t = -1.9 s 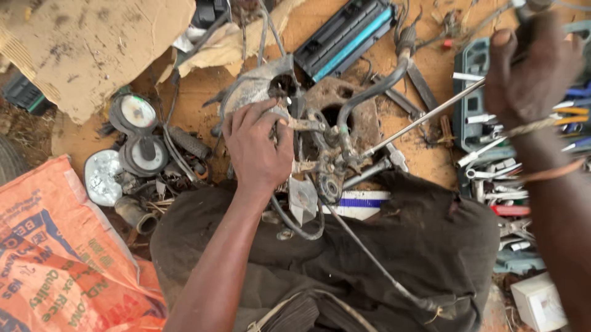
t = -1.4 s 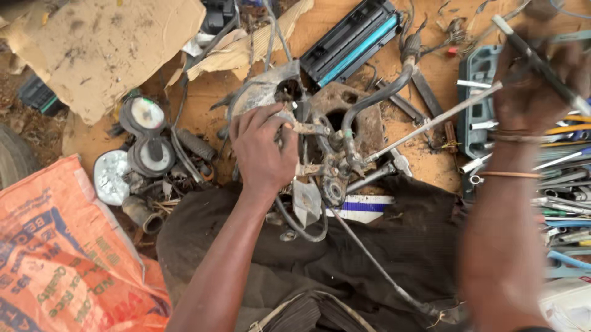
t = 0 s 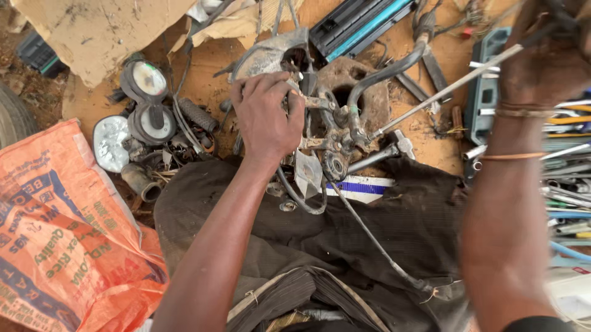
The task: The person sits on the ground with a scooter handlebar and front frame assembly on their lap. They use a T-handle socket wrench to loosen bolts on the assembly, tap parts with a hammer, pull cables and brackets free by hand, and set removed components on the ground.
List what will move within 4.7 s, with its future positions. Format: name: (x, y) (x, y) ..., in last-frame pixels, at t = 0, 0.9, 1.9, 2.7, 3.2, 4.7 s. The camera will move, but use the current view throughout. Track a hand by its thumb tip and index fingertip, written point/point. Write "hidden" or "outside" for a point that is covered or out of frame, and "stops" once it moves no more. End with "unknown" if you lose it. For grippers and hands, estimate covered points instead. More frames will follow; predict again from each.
T-handle socket wrench: (464, 80) hidden (466, 74) (480, 91) (474, 80) (479, 87)

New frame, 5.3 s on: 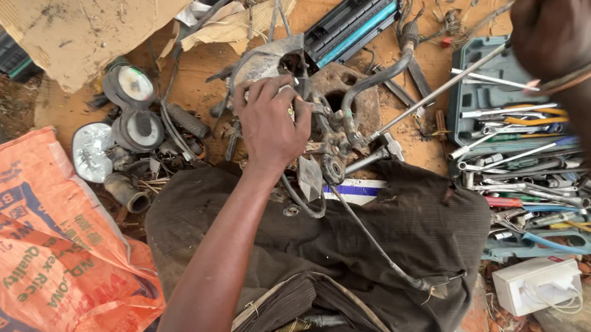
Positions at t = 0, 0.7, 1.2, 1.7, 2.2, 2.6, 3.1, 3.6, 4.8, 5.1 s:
T-handle socket wrench: (452, 82) (462, 92) (432, 80) (471, 74) (451, 80) (454, 82) (453, 91) (419, 121) (459, 78) (452, 82)
left hand: (301, 102)/(292, 96) (303, 101)/(294, 97) (306, 105)/(295, 100) (301, 100)/(294, 100) (300, 101)/(295, 99) (303, 100)/(295, 97) (305, 102)/(297, 99) (340, 134)/(339, 137) (366, 125)/(370, 124) (363, 124)/(372, 125)
right hand: outside (510, 23)/(483, 24) (482, 43)/(476, 33) outside (566, 22)/(552, 2) (556, 18)/(554, 15) (548, 55)/(514, 49) (470, 75)/(445, 90) (568, 37)/(516, 17) (491, 53)/(498, 30)

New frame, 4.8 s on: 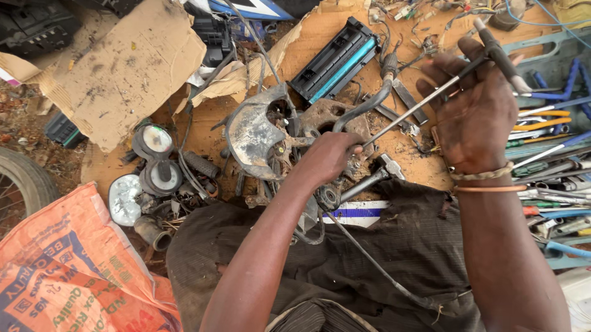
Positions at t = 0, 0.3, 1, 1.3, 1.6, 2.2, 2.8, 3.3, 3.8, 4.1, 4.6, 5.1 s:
left hand: (359, 149)/(364, 149) (356, 149)/(366, 148) (346, 153)/(360, 150) (364, 151)/(370, 143) (372, 150)/(365, 146) (388, 145)/(381, 142) (369, 153)/(375, 148) (367, 154)/(364, 151) (382, 160)/(377, 145) (374, 161)/(364, 151) (379, 154)/(373, 151) (354, 173)/(342, 163)
right hand: (512, 53)/(463, 43) (451, 75)/(454, 54) (434, 70)/(441, 66) (433, 71)/(439, 58) (425, 81)/(426, 68) (422, 89)/(433, 70) (439, 86)/(449, 77) (422, 91)/(430, 78) (429, 84)/(438, 67) (418, 94)/(425, 73) (422, 96)/(429, 77) (432, 96)/(437, 78)

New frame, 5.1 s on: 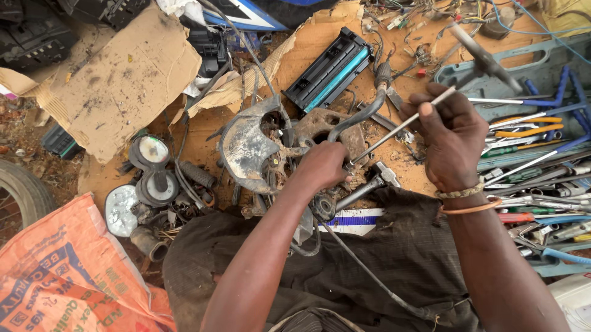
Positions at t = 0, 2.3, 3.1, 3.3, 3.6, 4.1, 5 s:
T-handle socket wrench: (417, 114) (435, 160) (421, 126) (422, 123) (423, 123) (427, 113) (424, 117)
left hand: (349, 181)/(338, 172) outside (329, 165)/(334, 164) (370, 166)/(371, 162) (380, 163)/(383, 155) (379, 161)/(379, 157) (379, 166)/(372, 163)
right hand: (423, 106)/(427, 88) (488, 132)/(493, 130) (433, 112)/(439, 106) (431, 108)/(440, 98) (434, 106)/(444, 89) (474, 61)/(453, 57) (471, 61)/(447, 68)

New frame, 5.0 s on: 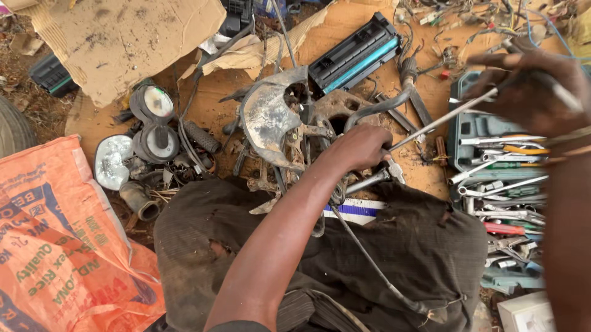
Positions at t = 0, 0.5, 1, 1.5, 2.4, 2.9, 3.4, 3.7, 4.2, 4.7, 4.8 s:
T-handle socket wrench: (448, 116) (451, 112) (462, 119) (454, 119) (455, 112) (461, 124) (487, 149) (519, 171) (544, 190) stops
small metal handlebar clamp: hidden hidden hidden hidden hidden hidden hidden hidden hidden (406, 156) (412, 173)
left hand: (389, 160)/(382, 155) (391, 158)/(381, 151) (388, 161)/(380, 157) (393, 162)/(380, 149) (394, 167)/(382, 146) (355, 152)/(358, 150) (395, 182)/(396, 176) (348, 163)/(350, 150) (291, 149)/(286, 139) (293, 147)/(288, 137) (317, 153)/(313, 137)
right hand: (510, 66)/(483, 70) (542, 69)/(525, 56) (507, 78)/(506, 64) (469, 97)/(485, 87) (470, 98)/(479, 85) (480, 110)/(497, 100) (506, 137)/(503, 134) (543, 161)/(546, 160) (407, 153)/(405, 137) (408, 161)/(404, 152) (413, 175)/(411, 164)

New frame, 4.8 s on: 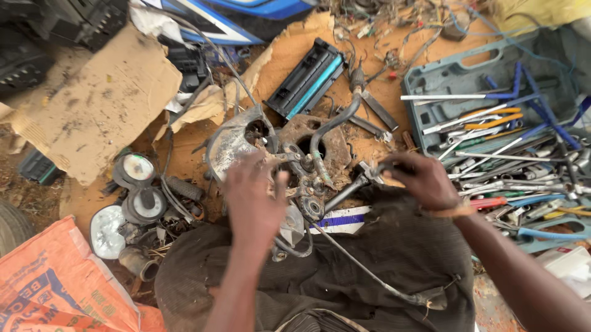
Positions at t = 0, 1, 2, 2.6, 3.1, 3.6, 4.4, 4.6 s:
small metal handlebar clamp: (386, 172) (320, 318) (339, 241) (349, 237) (342, 245) (377, 226) (361, 221) (354, 312)
left hand: (288, 179)/(282, 165) (307, 299)/(317, 312) (309, 244)/(323, 230) (322, 234)/(333, 218) (317, 229)/(330, 220) (318, 221)/(333, 218) outside outside
right hand: (387, 174)/(383, 164) (343, 308)/(326, 298) (359, 239)/(349, 231) (367, 241)/(356, 232) (362, 243)/(350, 237) (387, 230)/(374, 226) (372, 226)/(357, 218) (363, 299)/(352, 291)

